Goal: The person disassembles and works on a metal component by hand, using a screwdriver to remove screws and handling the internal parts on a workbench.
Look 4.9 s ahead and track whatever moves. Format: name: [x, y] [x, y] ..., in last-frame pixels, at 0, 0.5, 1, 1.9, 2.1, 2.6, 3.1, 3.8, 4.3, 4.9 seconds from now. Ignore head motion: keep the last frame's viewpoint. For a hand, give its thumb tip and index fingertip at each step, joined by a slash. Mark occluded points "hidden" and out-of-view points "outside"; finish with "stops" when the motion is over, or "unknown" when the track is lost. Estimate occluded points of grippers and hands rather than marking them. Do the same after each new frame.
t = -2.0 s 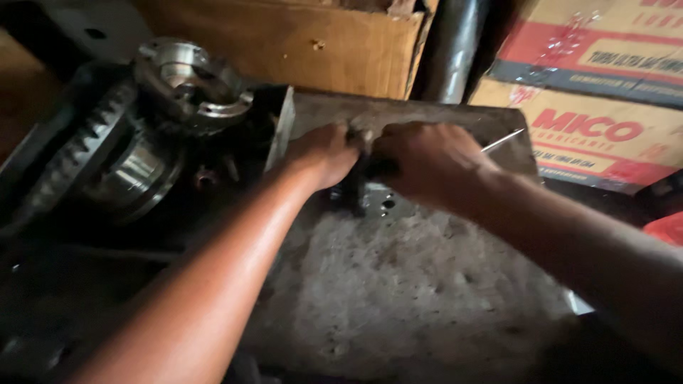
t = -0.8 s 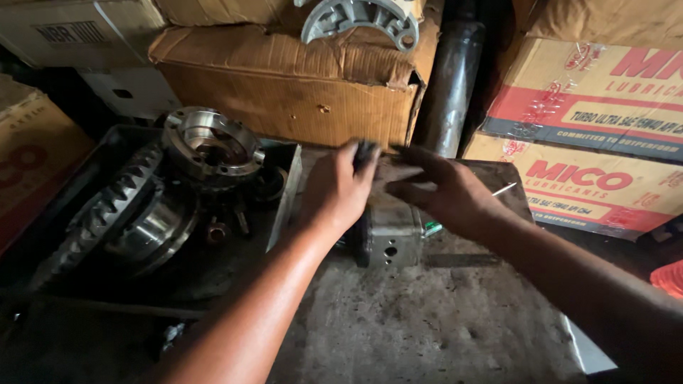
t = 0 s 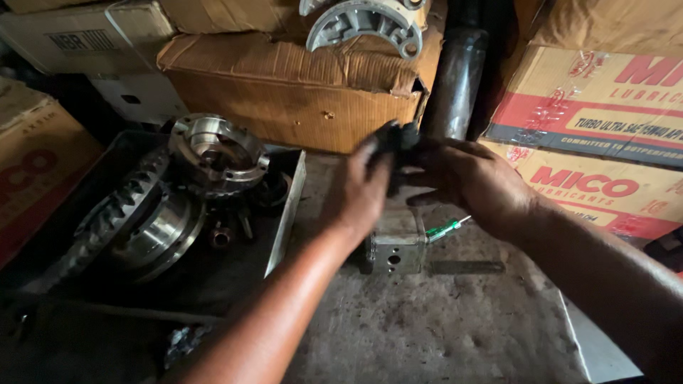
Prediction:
metal gear pump with black drive gear: [391, 243] [391, 243] [391, 243] [387, 241] [390, 240] [386, 221] [387, 220] [397, 234] [398, 233] [409, 236]
green-handled screwdriver: [446, 229] [450, 230] [456, 125] [451, 141] [452, 138] [463, 133] [429, 156] [502, 97] [464, 132] [473, 141]
dark greasy rag: [396, 147] [344, 152] [356, 198] hidden hidden hidden hidden hidden hidden hidden
left hand: [389, 153]/[392, 137] [363, 141]/[349, 156] [365, 209]/[350, 199] [381, 243]/[349, 186] [380, 276]/[360, 192] [385, 239]/[358, 176] [383, 232]/[354, 177] [395, 220]/[374, 192] [394, 216]/[368, 184] [404, 216]/[382, 187]
right hand: [440, 150]/[411, 147] [453, 242]/[439, 225] [457, 137]/[456, 122] [451, 136]/[446, 132] [458, 137]/[451, 131] [458, 133]/[465, 125] [419, 170]/[433, 150] [502, 81]/[492, 78] [461, 126]/[453, 126] [465, 124]/[461, 118]

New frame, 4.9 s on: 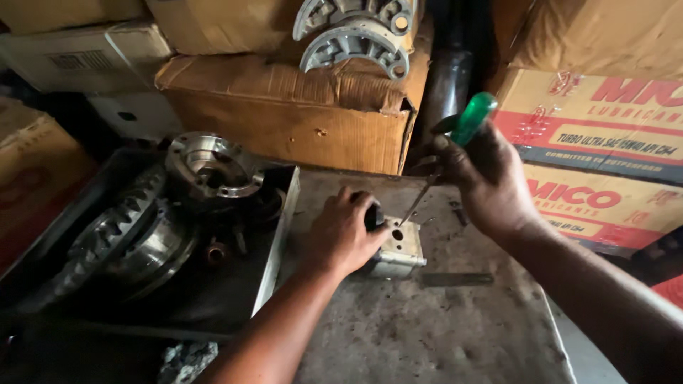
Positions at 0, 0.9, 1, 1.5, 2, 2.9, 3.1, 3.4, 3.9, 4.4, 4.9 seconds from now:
metal gear pump with black drive gear: [392, 247] [378, 241] stops
green-handled screwdriver: [446, 158] [435, 165] [437, 165] [433, 163] [433, 165] [430, 164] [433, 162] [430, 165] [425, 163] [419, 187] [414, 173]
dark greasy rag: hidden [336, 207] [337, 206] [332, 212] [328, 218] [329, 217] [323, 247] [325, 245] [319, 252] [336, 215] [334, 216]
left hand: [387, 229]/[366, 201] [349, 226]/[344, 204] [350, 223]/[341, 203] [357, 236]/[339, 202] [351, 223]/[315, 238] [350, 241]/[332, 209] [350, 217]/[328, 229] [354, 227]/[316, 208] [346, 214]/[343, 217] [355, 212]/[329, 203] [355, 223]/[331, 197]
right hand: [439, 142]/[436, 136] [433, 153]/[430, 153] [433, 151]/[430, 151] [429, 147]/[421, 152] [431, 147]/[424, 149] [425, 151]/[427, 151] [431, 145]/[427, 151] [428, 149]/[425, 155] [417, 152]/[417, 164] [410, 200]/[401, 194] [401, 180]/[398, 180]

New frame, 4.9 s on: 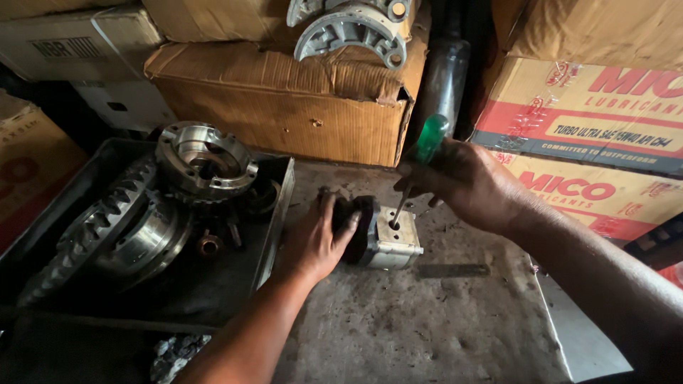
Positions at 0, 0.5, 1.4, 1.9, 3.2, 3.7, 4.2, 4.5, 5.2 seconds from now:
metal gear pump with black drive gear: [383, 235] [383, 235] [383, 234] [381, 234] [396, 239] stops
green-handled screwdriver: [418, 164] [412, 185] [431, 157] [435, 155] [414, 158] [426, 156] [423, 158] [428, 157] [440, 164]
dark greasy rag: [337, 208] [336, 203] [335, 195] [321, 209] [306, 202] stops
left hand: [358, 215]/[333, 189] [354, 199]/[330, 228] [359, 206]/[334, 185] [315, 215]/[306, 209] [395, 224]/[388, 216] [400, 220]/[390, 212] [400, 219]/[388, 213] [402, 219]/[392, 210] [402, 223]/[396, 208]
right hand: [406, 171]/[402, 171] [406, 205]/[396, 195] [423, 150]/[420, 160] [427, 146]/[424, 155] [403, 152]/[407, 136] [418, 139]/[430, 116] [419, 139]/[434, 110] [426, 132]/[432, 115] [439, 127]/[431, 101]

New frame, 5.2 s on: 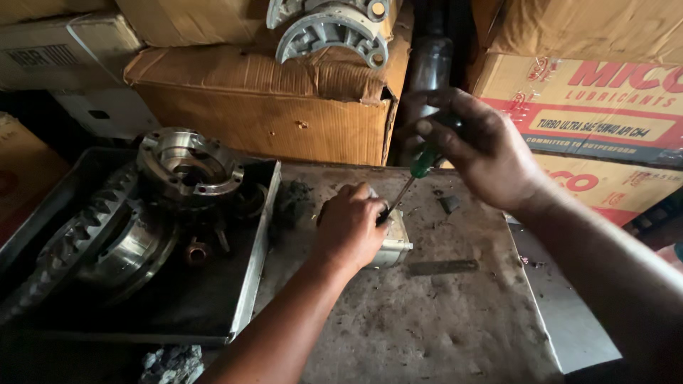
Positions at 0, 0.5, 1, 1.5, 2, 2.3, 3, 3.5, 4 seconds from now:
green-handled screwdriver: [423, 162] [423, 154] [414, 151] [403, 154] [398, 156] [398, 155] [411, 156] stops
right hand: [419, 125]/[412, 100] [429, 120]/[425, 91] [417, 133]/[426, 76] [407, 133]/[422, 97] [404, 136]/[411, 96] [406, 134]/[419, 92] [401, 135]/[409, 107] [404, 145]/[410, 125] [409, 138]/[411, 108]

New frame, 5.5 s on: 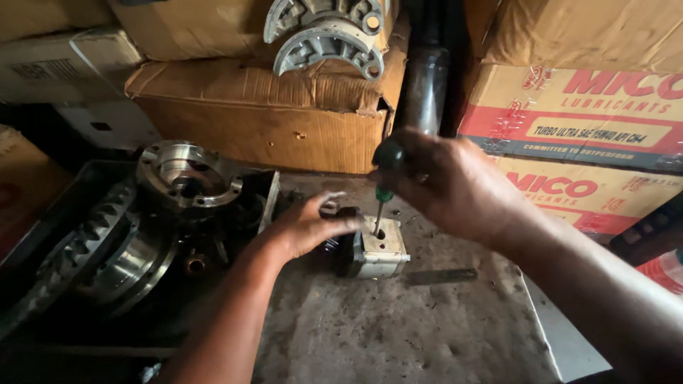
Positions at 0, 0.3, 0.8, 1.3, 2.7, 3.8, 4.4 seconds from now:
metal gear pump with black drive gear: [371, 247] [377, 245] [377, 248] [377, 245] [371, 243] [373, 227] [371, 227]
green-handled screwdriver: [384, 190] [410, 169] [389, 188] [412, 163] [406, 178] [437, 160] [414, 159]
left hand: [360, 227]/[341, 196] [369, 259]/[354, 199] [371, 260]/[352, 198] [371, 260]/[352, 199] [357, 252]/[323, 291] [375, 233]/[341, 254] [373, 233]/[343, 261]
right hand: [382, 178]/[395, 164] [409, 146]/[414, 142] [392, 178]/[396, 158] [413, 130]/[412, 134] [407, 162]/[403, 156] [452, 119]/[443, 129] [420, 129]/[414, 134]

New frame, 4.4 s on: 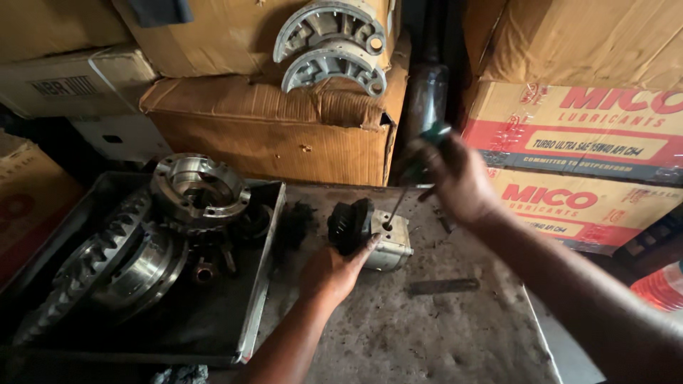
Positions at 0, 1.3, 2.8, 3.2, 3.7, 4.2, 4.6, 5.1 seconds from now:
green-handled screwdriver: [414, 171] [418, 173] [436, 160] [429, 170] [426, 170] [427, 172] [420, 174] [430, 168]
left hand: [375, 241]/[346, 269] [377, 242]/[351, 256] [375, 247]/[351, 255] [377, 241]/[348, 268] [377, 243]/[345, 275] [377, 242]/[347, 275] [378, 243]/[351, 258] [375, 244]/[349, 248]
right hand: [419, 142]/[414, 147] [429, 154]/[419, 153] [452, 134]/[441, 144] [438, 142]/[429, 151] [435, 145]/[427, 153] [439, 142]/[431, 149] [428, 154]/[421, 159] [441, 141]/[434, 146]

